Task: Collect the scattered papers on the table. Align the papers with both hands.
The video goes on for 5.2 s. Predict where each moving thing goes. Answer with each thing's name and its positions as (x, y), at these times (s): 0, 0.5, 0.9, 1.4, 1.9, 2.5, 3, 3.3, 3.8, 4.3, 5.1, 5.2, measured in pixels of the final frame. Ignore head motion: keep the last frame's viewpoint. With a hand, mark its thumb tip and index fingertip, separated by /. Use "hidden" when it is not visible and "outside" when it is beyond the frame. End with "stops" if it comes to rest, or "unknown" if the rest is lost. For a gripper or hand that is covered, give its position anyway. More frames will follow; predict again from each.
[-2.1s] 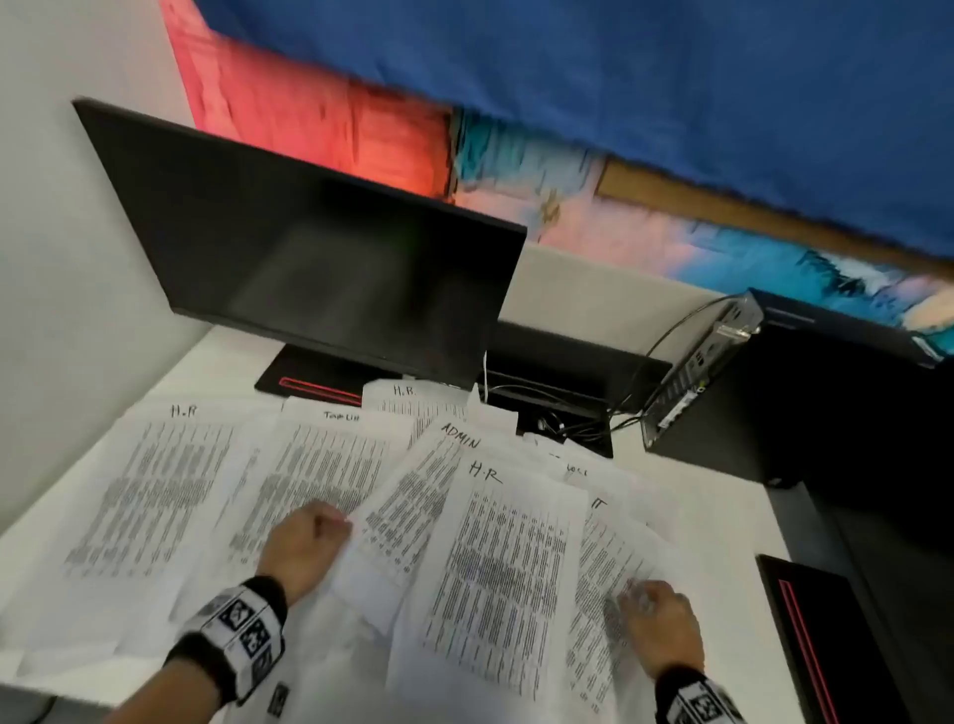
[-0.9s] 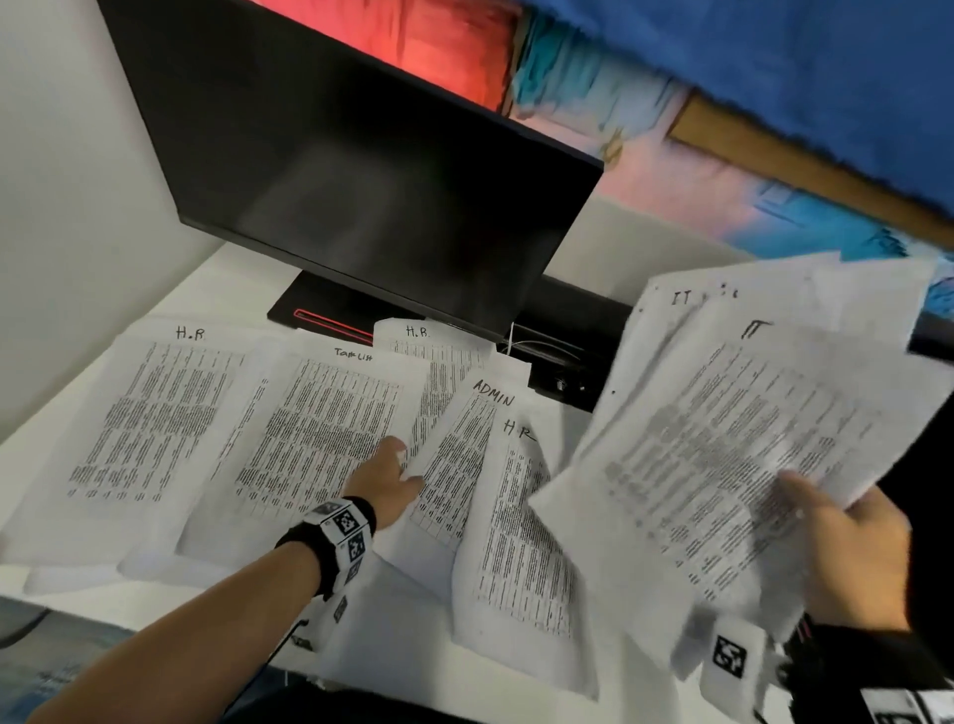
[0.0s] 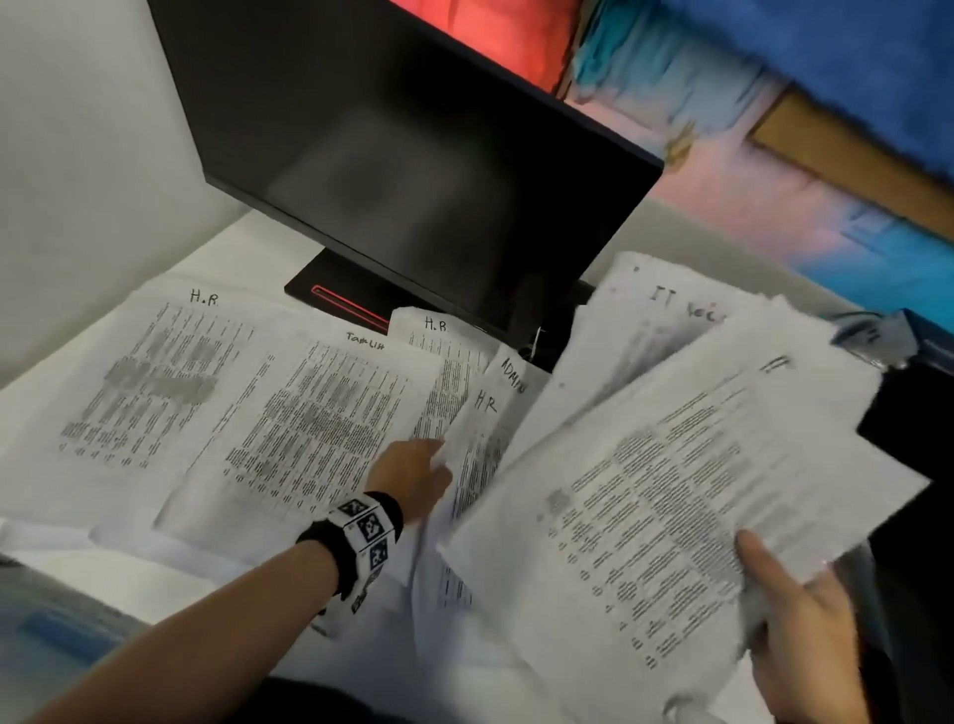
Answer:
stack of printed white papers: (484, 478) (418, 493) (402, 485) (382, 484) (382, 450) (438, 486) (405, 487) (404, 373) (420, 330) (444, 325) (393, 264) (398, 282)
left hand: (442, 466)/(439, 481) (454, 496)/(436, 455) (325, 391)/(303, 379) (240, 419)/(180, 402) (181, 336)/(179, 310) (397, 455)/(341, 410) (325, 487)/(343, 442) (308, 414)/(322, 330) (376, 298)/(330, 208) (379, 327)/(353, 258) (312, 256)/(326, 234) (325, 278)/(341, 257)
right hand: (738, 537)/(746, 504) (549, 535)/(566, 538) (532, 534)/(549, 519) (501, 504)/(511, 487) (512, 519)/(513, 515) (514, 469)/(511, 476) (469, 529)/(464, 498) (472, 424)/(482, 419) (483, 383)/(509, 330) (482, 383)/(496, 343) (463, 409)/(471, 416) (480, 396)/(478, 399)

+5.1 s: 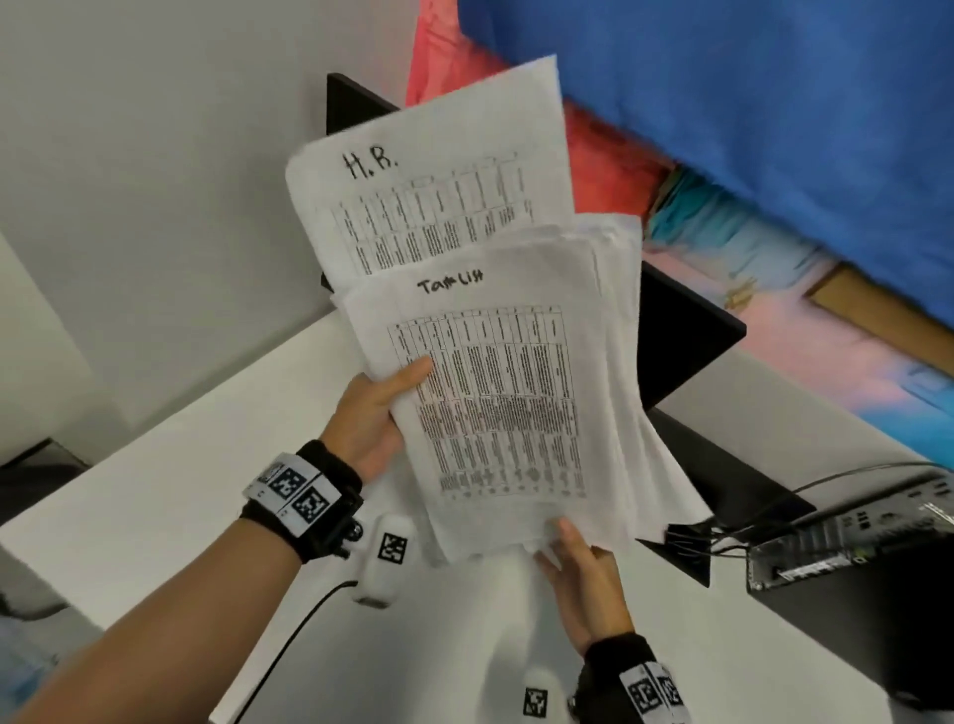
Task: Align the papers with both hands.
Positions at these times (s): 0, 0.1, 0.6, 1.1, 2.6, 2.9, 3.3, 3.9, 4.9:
stack of printed white papers: (492, 381) (493, 396) (537, 503) (527, 502) (503, 473) (510, 472) (528, 452) (491, 470) (511, 467)
left hand: (431, 371)/(437, 350) (436, 390)/(446, 369) (331, 369)/(370, 364) (446, 468)/(449, 443) (448, 414)/(419, 358) (435, 433)/(426, 410) (445, 404)/(442, 389) (403, 365)/(404, 377) (442, 427)/(438, 412)
right hand: (549, 527)/(543, 528) (561, 513)/(553, 512) (665, 547)/(666, 540) (619, 545)/(616, 516) (632, 501)/(619, 493) (649, 504)/(649, 483) (610, 525)/(615, 515) (571, 551)/(596, 502) (603, 524)/(607, 511)

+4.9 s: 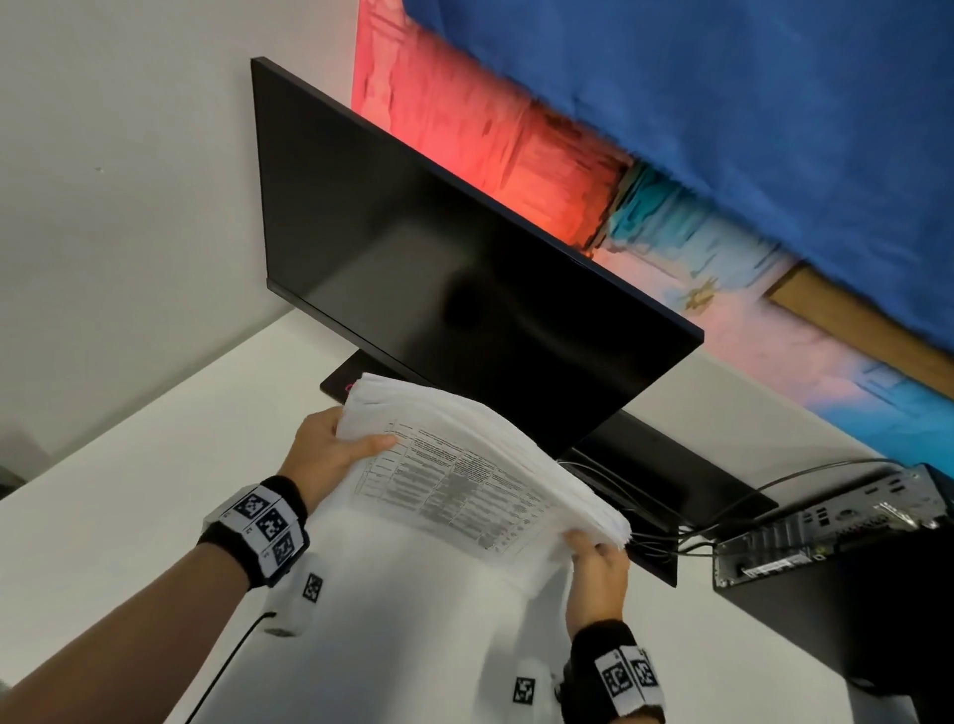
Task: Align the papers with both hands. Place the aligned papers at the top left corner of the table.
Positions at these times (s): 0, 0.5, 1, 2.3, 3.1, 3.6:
stack of printed white papers: (470, 481) (466, 471) (473, 484) (421, 493) (209, 483) (178, 464)
left hand: (394, 442)/(390, 425) (395, 445)/(381, 417) (393, 447)/(377, 413) (353, 483)/(353, 517) (156, 464)/(130, 435) (288, 485)/(267, 455)
right hand: (566, 535)/(570, 522) (550, 533)/(572, 497) (554, 538)/(577, 516) (497, 572)/(487, 548) (437, 672)/(437, 669) (468, 707)/(467, 700)

